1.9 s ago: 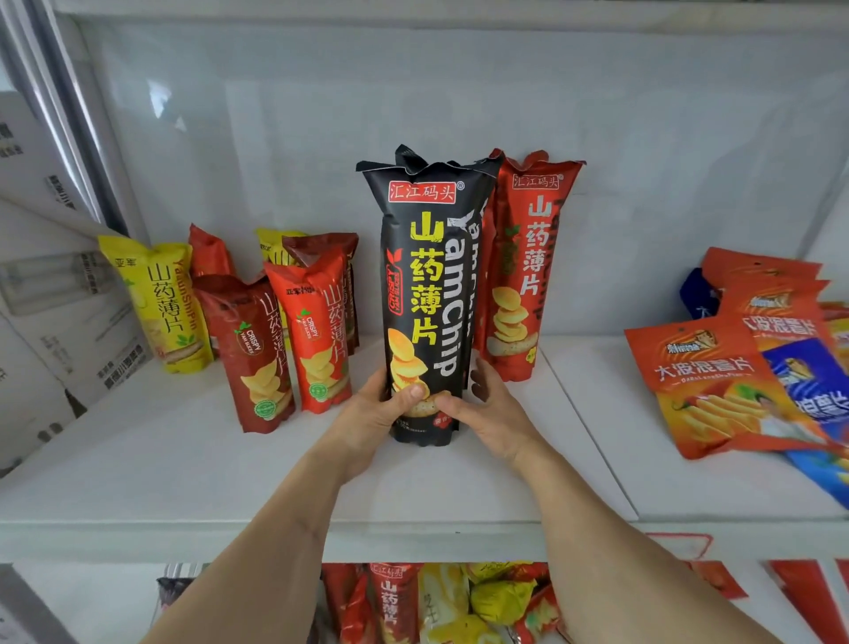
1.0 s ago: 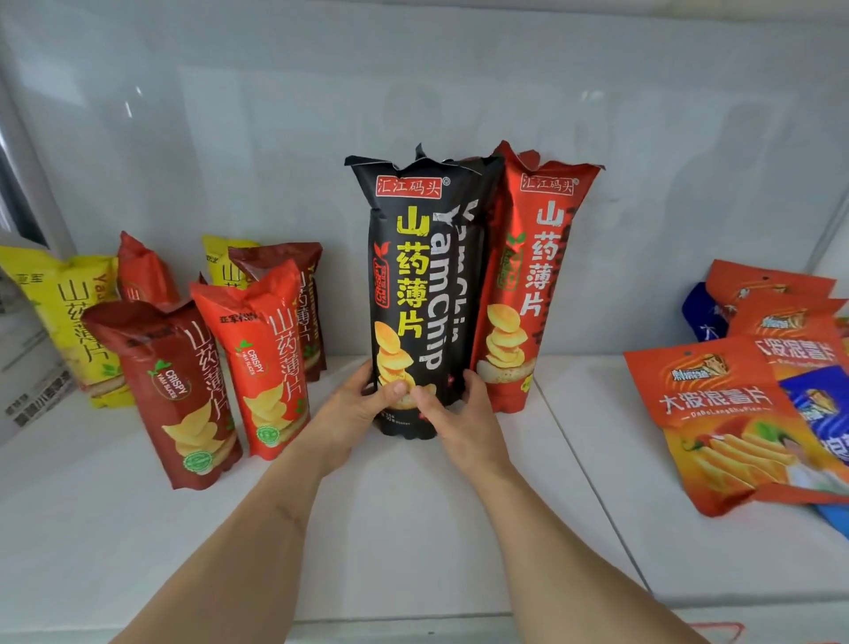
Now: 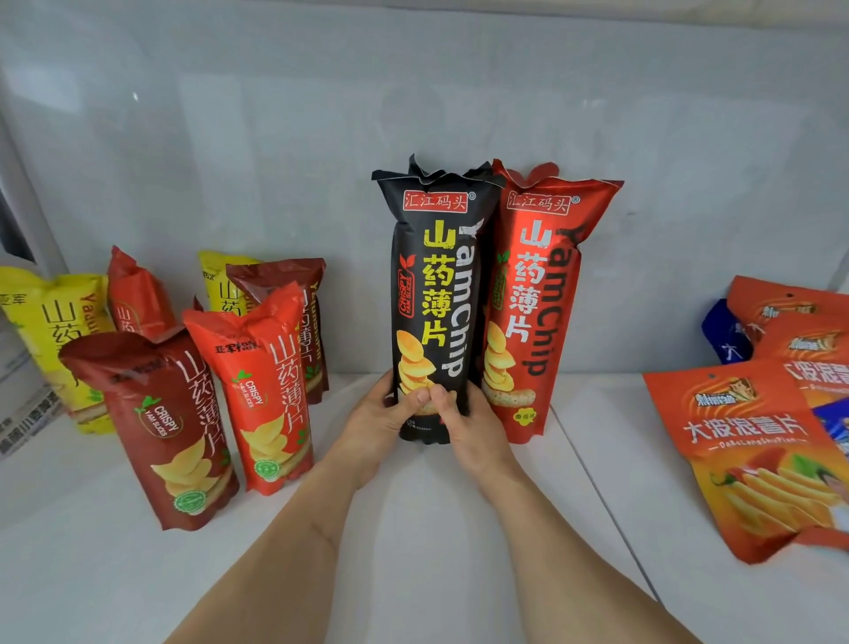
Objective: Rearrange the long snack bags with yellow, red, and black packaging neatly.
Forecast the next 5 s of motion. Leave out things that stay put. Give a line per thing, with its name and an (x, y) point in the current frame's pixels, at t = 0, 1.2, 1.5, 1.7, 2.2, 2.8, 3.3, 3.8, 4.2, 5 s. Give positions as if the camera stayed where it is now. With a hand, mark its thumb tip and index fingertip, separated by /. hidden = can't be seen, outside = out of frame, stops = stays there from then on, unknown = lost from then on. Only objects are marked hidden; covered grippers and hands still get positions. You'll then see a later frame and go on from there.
dark red yam chip bag: (166, 428) (166, 428) (166, 428) (181, 417) (142, 401) (58, 404) (12, 423) (32, 434) (144, 447) (278, 411)
dark red yam chip bag: (297, 319) (297, 319) (297, 319) (297, 319) (297, 319) (297, 319) (297, 319) (292, 330) (293, 363) (312, 356)
small bright red yam chip bag: (261, 392) (261, 392) (261, 392) (252, 395) (235, 394) (134, 379) (118, 373) stops
left hand: (434, 389)/(418, 365) (308, 476)/(309, 455) (182, 478)/(117, 444) (208, 456)/(135, 410) (173, 449)/(138, 406) (84, 449)/(62, 409) (46, 479)/(26, 430) (55, 510)/(42, 447) (136, 528)/(158, 461) (285, 470)/(285, 414)
right hand: (435, 382)/(443, 367) (359, 441)/(374, 430) (271, 434)/(337, 393) (224, 431)/(314, 373) (217, 447)/(278, 389) (151, 438)/(226, 385) (198, 411)/(257, 374) (249, 379)/(314, 345) (255, 418)/(321, 370) (274, 484)/(351, 394)

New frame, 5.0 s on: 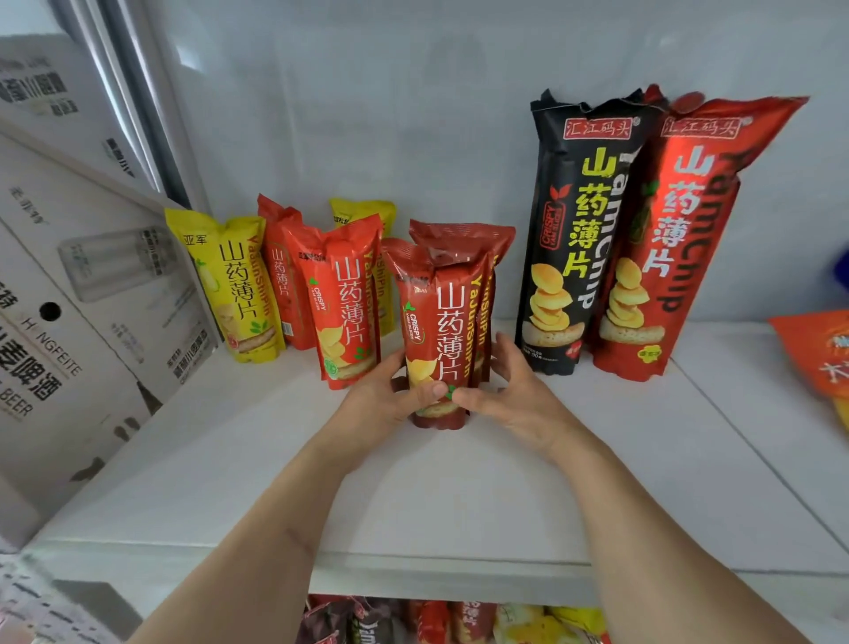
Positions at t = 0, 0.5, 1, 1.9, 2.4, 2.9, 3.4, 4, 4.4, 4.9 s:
dark red yam chip bag: (438, 335) (447, 322) (461, 302) (481, 281) stops
dark red yam chip bag: (467, 285) (469, 265) (482, 243) (495, 225) (496, 212) stops
small bright red yam chip bag: (340, 300) (340, 300) (340, 300) (340, 300) (340, 300) (317, 300) (315, 290) (306, 285) (302, 295) (303, 307)
yellow yam chip bag: (374, 252) (374, 252) (374, 252) (374, 252) (374, 252) (374, 252) (374, 252) (373, 266) (371, 307) (329, 344)
left hand: (452, 384)/(430, 343) (451, 352)/(437, 325) (463, 331)/(460, 316) (486, 315)/(473, 305) (401, 359)/(395, 342) (344, 335)/(306, 304) (346, 335)/(324, 305) (331, 329)/(313, 304) (319, 336)/(304, 310) (303, 359)/(290, 337)
right hand: (447, 394)/(487, 326) (455, 364)/(499, 323) (457, 344)/(473, 329) (487, 335)/(490, 354) (425, 349)/(437, 337) (349, 297)/(377, 289) (378, 263)/(379, 274) (359, 298)/(377, 290) (364, 338)/(382, 325) (313, 377)/(342, 359)

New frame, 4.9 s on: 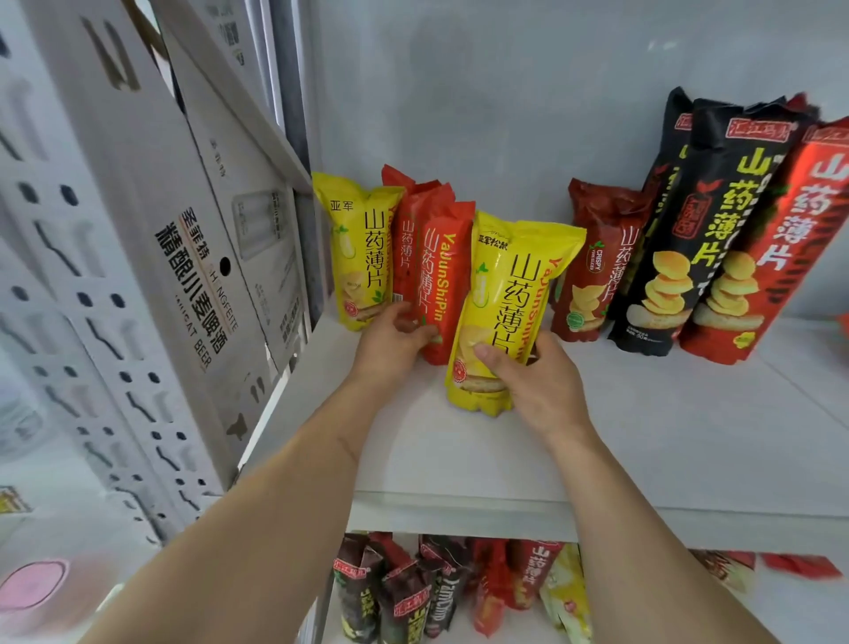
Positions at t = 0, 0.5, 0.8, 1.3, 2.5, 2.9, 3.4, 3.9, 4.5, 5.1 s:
small bright red yam chip bag: (444, 279) (449, 277) (452, 276) (466, 276) (511, 259) (512, 259) (512, 254) (520, 250) (539, 242) (543, 242)
small bright red yam chip bag: (411, 239) (411, 239) (411, 239) (411, 239) (421, 251) (417, 255) (442, 257) (482, 268) (505, 268) (503, 269)
yellow yam chip bag: (504, 313) (430, 317) (392, 312) (366, 295) (368, 282) stops
left hand: (439, 329)/(415, 308) (364, 289)/(387, 296) (405, 311)/(378, 282) (393, 300)/(366, 266) (466, 208)/(439, 167) (435, 216)/(435, 180) (463, 215)/(451, 205) (505, 226)/(485, 210) (535, 211)/(475, 145) (508, 283)/(494, 274)
right hand: (480, 344)/(495, 330) (409, 364)/(434, 328) (377, 364)/(404, 318) (429, 323)/(495, 297) (487, 306)/(506, 280) (488, 303)/(508, 280) (491, 298)/(506, 279) (493, 297)/(504, 277) (524, 271)/(519, 261) (503, 322)/(523, 277)

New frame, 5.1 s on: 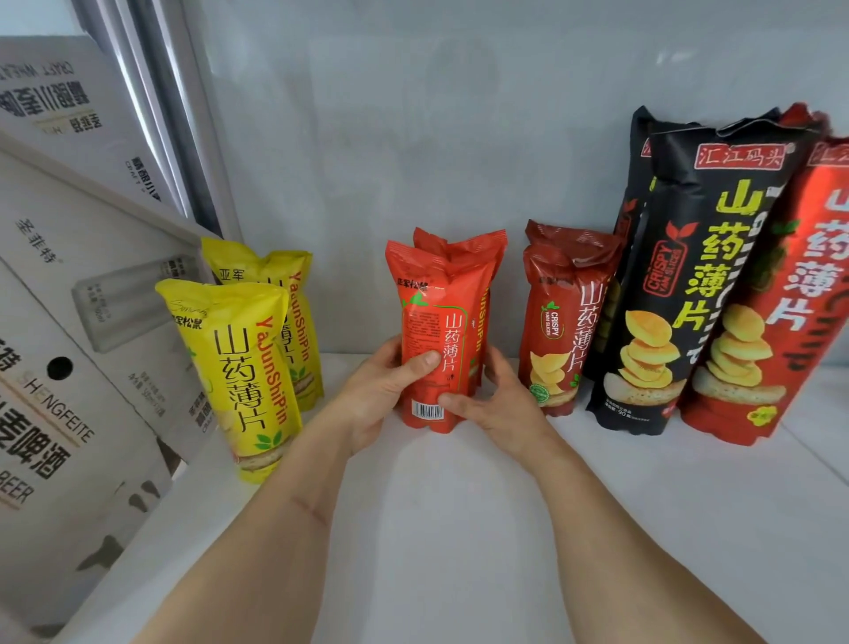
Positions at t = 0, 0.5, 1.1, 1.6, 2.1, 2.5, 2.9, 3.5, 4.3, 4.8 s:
small bright red yam chip bag: (478, 305) (465, 312) (465, 312) (465, 312) (465, 312) (468, 254) (474, 245) (454, 261) stops
small bright red yam chip bag: (436, 337) (407, 350) (413, 360) (426, 362) (439, 346) (466, 333) (472, 321) (482, 322) stops
yellow yam chip bag: (281, 308) (281, 308) (281, 308) (281, 308) (281, 308) (281, 308) (281, 308) (281, 308) (281, 308) (313, 313)
yellow yam chip bag: (241, 377) (241, 377) (241, 377) (241, 377) (241, 377) (241, 377) (241, 377) (241, 377) (250, 368) (254, 360)
left hand: (439, 358)/(433, 339) (431, 384)/(412, 341) (416, 416)/(409, 351) (440, 413)/(412, 368) (438, 374)/(432, 344) (469, 366)/(458, 338) (479, 348)/(459, 324) (431, 403)/(419, 380) (298, 417)/(188, 387) (295, 423)/(258, 387)
right hand: (441, 402)/(470, 341) (440, 402)/(461, 343) (438, 391)/(472, 337) (437, 422)/(477, 348) (451, 402)/(487, 355) (461, 389)/(477, 362) (476, 374)/(485, 379) (466, 412)/(471, 418) (295, 363)/(329, 330) (300, 379)/(320, 348)

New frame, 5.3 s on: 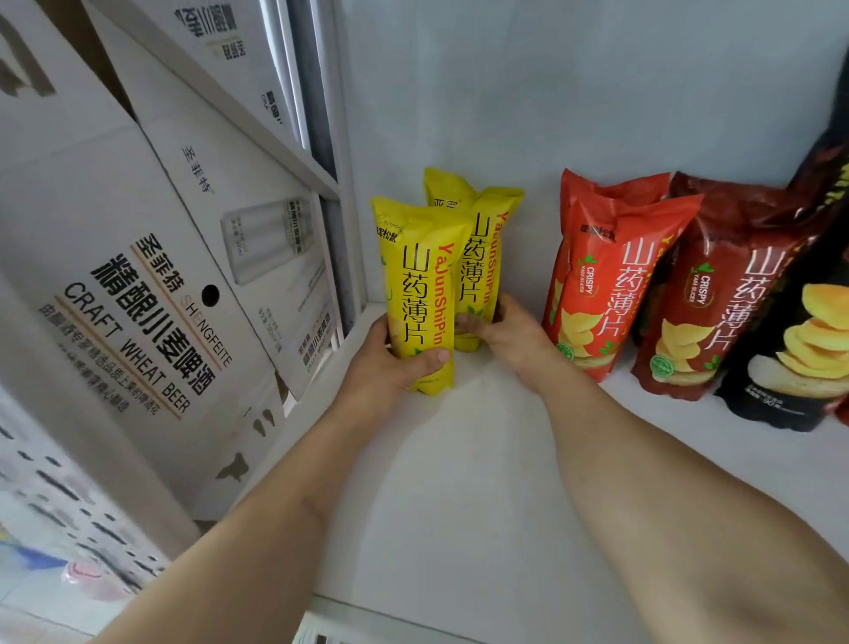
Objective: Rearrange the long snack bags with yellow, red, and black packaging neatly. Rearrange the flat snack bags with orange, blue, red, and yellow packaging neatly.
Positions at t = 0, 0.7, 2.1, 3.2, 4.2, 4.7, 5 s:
yellow yam chip bag: (478, 255) (493, 254) (519, 261) hidden hidden hidden hidden
yellow yam chip bag: (422, 292) (454, 288) (485, 299) stops
left hand: (446, 358)/(417, 318) (449, 285)/(468, 290) (501, 430)/(480, 427) outside outside outside outside
right hand: (450, 317)/(469, 293) (453, 354)/(481, 310) (558, 428)/(554, 409) outside outside outside outside

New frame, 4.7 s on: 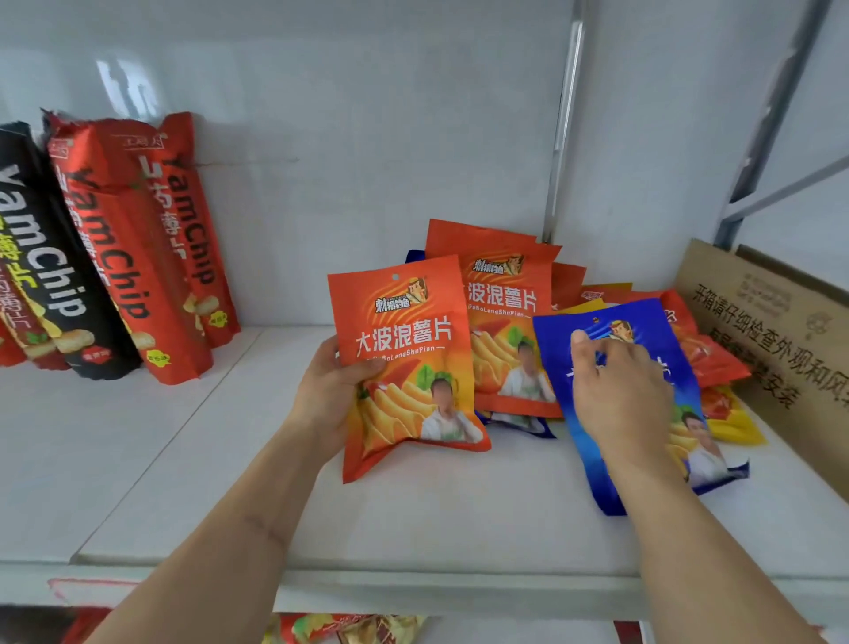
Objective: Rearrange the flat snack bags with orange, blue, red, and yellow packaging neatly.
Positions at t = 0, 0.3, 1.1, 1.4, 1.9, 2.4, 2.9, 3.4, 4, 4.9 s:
flat orange potato chip bag: (407, 365) (407, 362) (345, 339) (338, 321) (323, 281) (331, 274) (309, 263) (311, 257) (290, 231) (279, 232)
flat orange potato chip bag: (507, 325) (505, 328) (464, 376) (412, 378) (363, 364) (365, 361) (348, 349) (333, 278) (311, 251) (286, 254)
flat orange potato chip bag: (478, 239) (478, 239) (478, 239) (478, 239) (480, 293) (488, 313) (452, 306) (352, 367) (336, 352) (288, 356)
flat blue potato chip bag: (634, 401) (602, 386) stops
left hand: (390, 368)/(372, 341) (388, 356)/(374, 341) (318, 322)/(311, 316) (300, 302)/(328, 307) (306, 320)/(304, 309) (311, 315)/(308, 305) (289, 303)/(285, 296) (262, 275)/(292, 289) (281, 292)/(287, 288) (246, 289)/(256, 289)
right hand: (582, 334)/(597, 359) (511, 323)/(542, 318) (458, 306)/(481, 286) (410, 311)/(433, 290) (460, 281)/(480, 277) (491, 291)/(537, 297) (469, 277)/(478, 267) (377, 324)/(393, 299) (332, 319)/(358, 297) (287, 331)/(300, 330)

